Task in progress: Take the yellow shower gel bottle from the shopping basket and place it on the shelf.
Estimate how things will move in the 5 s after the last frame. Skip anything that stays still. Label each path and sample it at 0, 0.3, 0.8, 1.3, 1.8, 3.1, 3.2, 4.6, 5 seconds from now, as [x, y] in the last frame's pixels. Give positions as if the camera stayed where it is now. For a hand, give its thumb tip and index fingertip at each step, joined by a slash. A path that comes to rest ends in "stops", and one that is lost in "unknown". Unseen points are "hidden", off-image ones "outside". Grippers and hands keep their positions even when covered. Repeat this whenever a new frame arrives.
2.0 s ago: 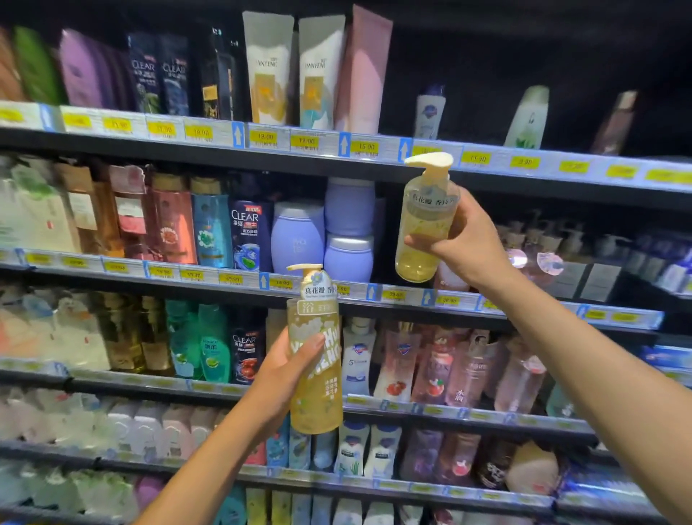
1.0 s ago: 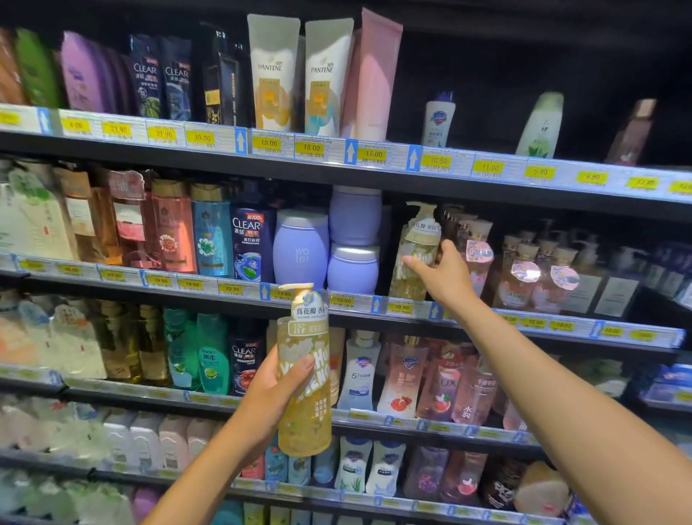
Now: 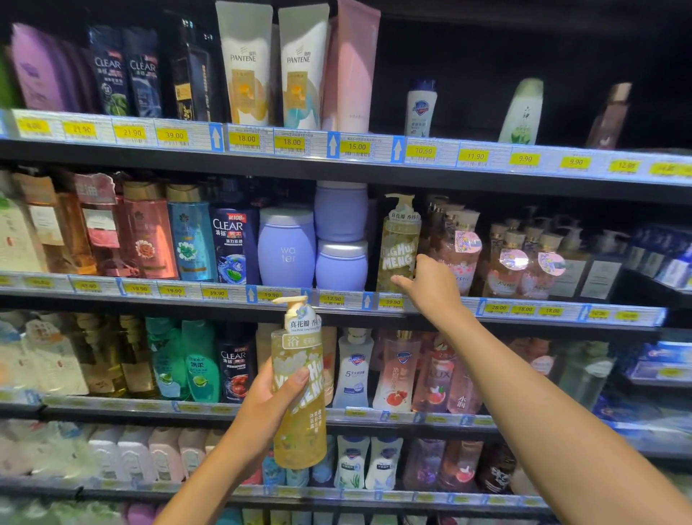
yellow pump shower gel bottle: [298, 391] [297, 391] [295, 393] [297, 389] [337, 346] [414, 248] [413, 250] [404, 253] [401, 250]
left hand: [309, 376]/[306, 352] [309, 375]/[305, 353] [308, 376]/[304, 358] [312, 373]/[308, 352] [339, 326]/[337, 315] [408, 257]/[409, 214] [402, 260]/[404, 219] [385, 261]/[390, 234] [383, 275]/[384, 249]
right hand: [394, 276]/[416, 278] [392, 273]/[413, 274] [387, 281]/[411, 275] [388, 279]/[409, 273] [401, 265]/[401, 248] [420, 265]/[424, 215] [418, 268]/[422, 219] [409, 272]/[423, 243] [409, 272]/[417, 253]

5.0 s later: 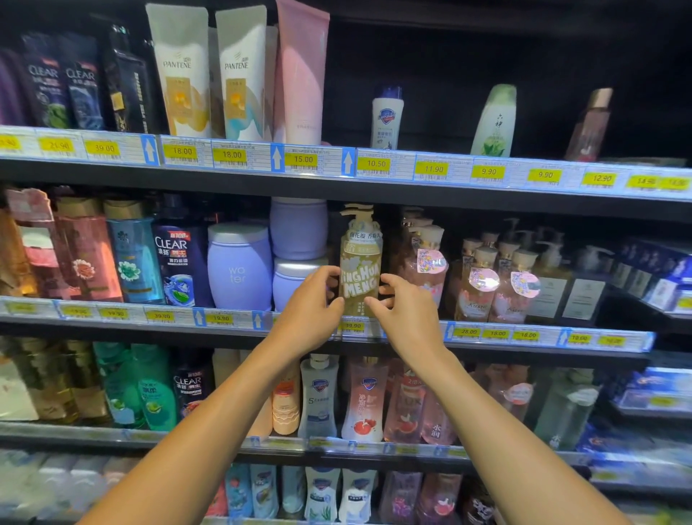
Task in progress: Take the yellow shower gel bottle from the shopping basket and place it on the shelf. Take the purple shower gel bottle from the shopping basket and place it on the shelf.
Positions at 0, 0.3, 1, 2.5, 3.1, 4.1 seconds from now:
left hand: [340, 296]/[342, 268] [335, 302]/[345, 270] [338, 305]/[347, 271] [336, 311]/[346, 270] [317, 376]/[321, 332] outside
right hand: [369, 294]/[379, 272] [368, 294]/[377, 274] [362, 299]/[375, 278] [365, 300]/[377, 280] [355, 368]/[361, 342] outside

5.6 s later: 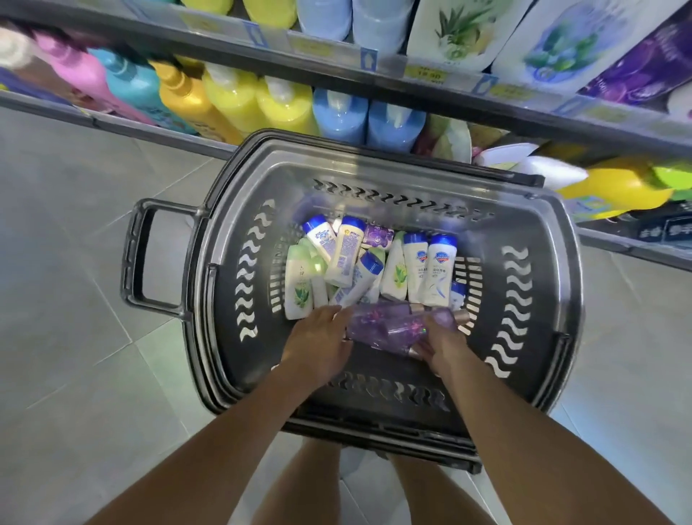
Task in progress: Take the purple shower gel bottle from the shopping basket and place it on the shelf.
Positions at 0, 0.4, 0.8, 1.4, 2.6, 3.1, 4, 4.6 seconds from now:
purple LUX shower gel bottle: [438, 323] [450, 298] [458, 274] [472, 273] hidden hidden hidden hidden
purple LUX shower gel bottle: [375, 317] [375, 317] [398, 314] [383, 307] hidden hidden hidden hidden
left hand: [349, 340]/[349, 307] [358, 339]/[358, 307] [374, 319]/[378, 296] [365, 332]/[352, 304] unknown
right hand: [418, 317]/[425, 319] [440, 302]/[457, 291] [448, 275]/[463, 264] [459, 279]/[477, 266] unknown

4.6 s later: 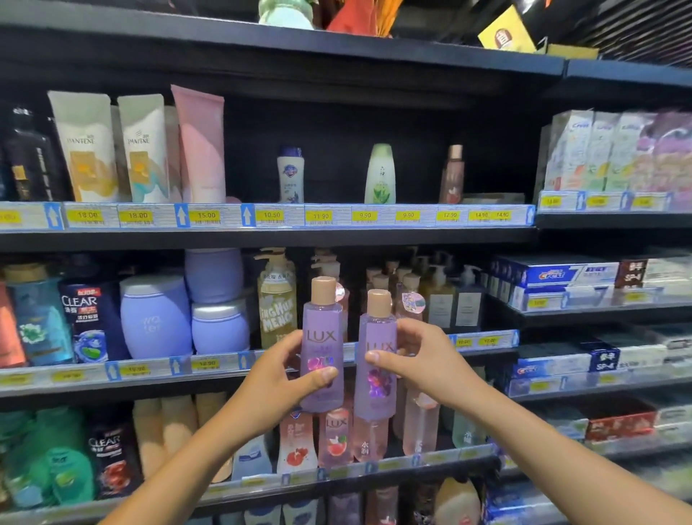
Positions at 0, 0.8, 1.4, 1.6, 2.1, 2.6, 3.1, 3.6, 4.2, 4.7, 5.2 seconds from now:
purple LUX shower gel bottle: [376, 357] [479, 322] [504, 237] [511, 181] [489, 148] [474, 171] [475, 170] [466, 170] [460, 173] hidden hidden
purple LUX shower gel bottle: [322, 346] [407, 322] [416, 272] [417, 257] [411, 247] [410, 248] [414, 243] [416, 239] [416, 230] [462, 147] [471, 143]
left hand: [334, 369]/[327, 330] [426, 338]/[410, 312] [432, 288]/[423, 270] [437, 273]/[424, 256] [430, 262]/[419, 243] [432, 261]/[415, 245] [433, 258]/[421, 240] [436, 253]/[423, 234] [439, 244]/[423, 227] [480, 167]/[470, 158] [489, 161]/[481, 150]
right hand: [368, 353]/[371, 331] [452, 323]/[449, 306] [475, 235]/[468, 222] [484, 179]/[480, 171] [470, 142]/[466, 135] [455, 171]/[451, 166] [458, 196]/[455, 189] [450, 199]/[454, 200] [445, 198]/[456, 202] [484, 139]/[478, 148] [490, 145]/[479, 144]

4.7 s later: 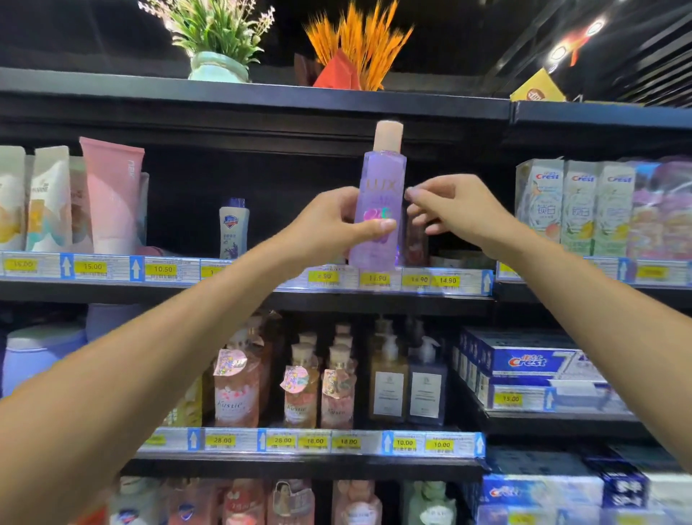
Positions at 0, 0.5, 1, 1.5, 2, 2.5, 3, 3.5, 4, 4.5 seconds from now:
purple LUX shower gel bottle: [378, 199] [402, 195] [396, 205] [395, 224] [391, 224] [389, 226] [390, 225] [389, 227] [389, 227] hidden
left hand: [390, 223]/[386, 212] [414, 216]/[412, 202] [405, 221]/[404, 214] [395, 248]/[381, 238] [388, 255]/[375, 248] [385, 257]/[374, 250] [388, 258]/[376, 251] [368, 242]/[356, 241] [183, 395]/[191, 339] outside
right hand: [408, 190]/[404, 201] [415, 198]/[407, 196] [406, 209]/[401, 201] [401, 233]/[400, 236] [392, 255]/[404, 254] [390, 254]/[402, 256] [390, 256]/[400, 257] [391, 248]/[406, 246] [227, 408]/[236, 371] outside

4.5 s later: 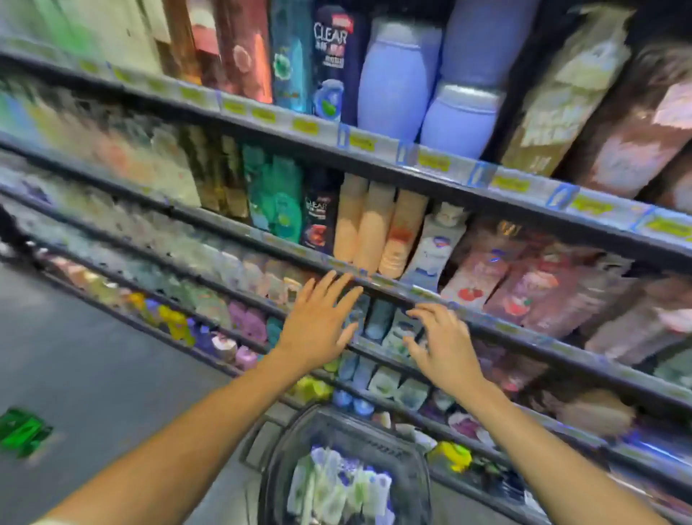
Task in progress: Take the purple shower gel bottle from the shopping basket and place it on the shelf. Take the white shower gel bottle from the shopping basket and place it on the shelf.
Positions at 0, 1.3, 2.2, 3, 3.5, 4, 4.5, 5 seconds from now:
white Safeguard bottle with blue cap: hidden [326, 459] [327, 470] [296, 470] [292, 473] [284, 441] [287, 363] [341, 262]
white blue-capped bottle with lavender print: hidden [335, 487] [335, 487] [329, 490] [329, 488] [340, 443] [352, 361] [424, 281]
left hand: [356, 326]/[355, 290] [324, 493]/[317, 476] [329, 486]/[320, 493] [293, 481]/[301, 487] [294, 486]/[294, 480] [289, 462]/[289, 446] [287, 383]/[293, 359] [341, 289]/[353, 263]
right hand: [406, 340]/[410, 317] [357, 496]/[358, 487] [372, 499]/[375, 489] [344, 490]/[339, 473] [337, 494]/[336, 474] [343, 453]/[351, 441] [356, 356]/[366, 356] [421, 238]/[422, 243]

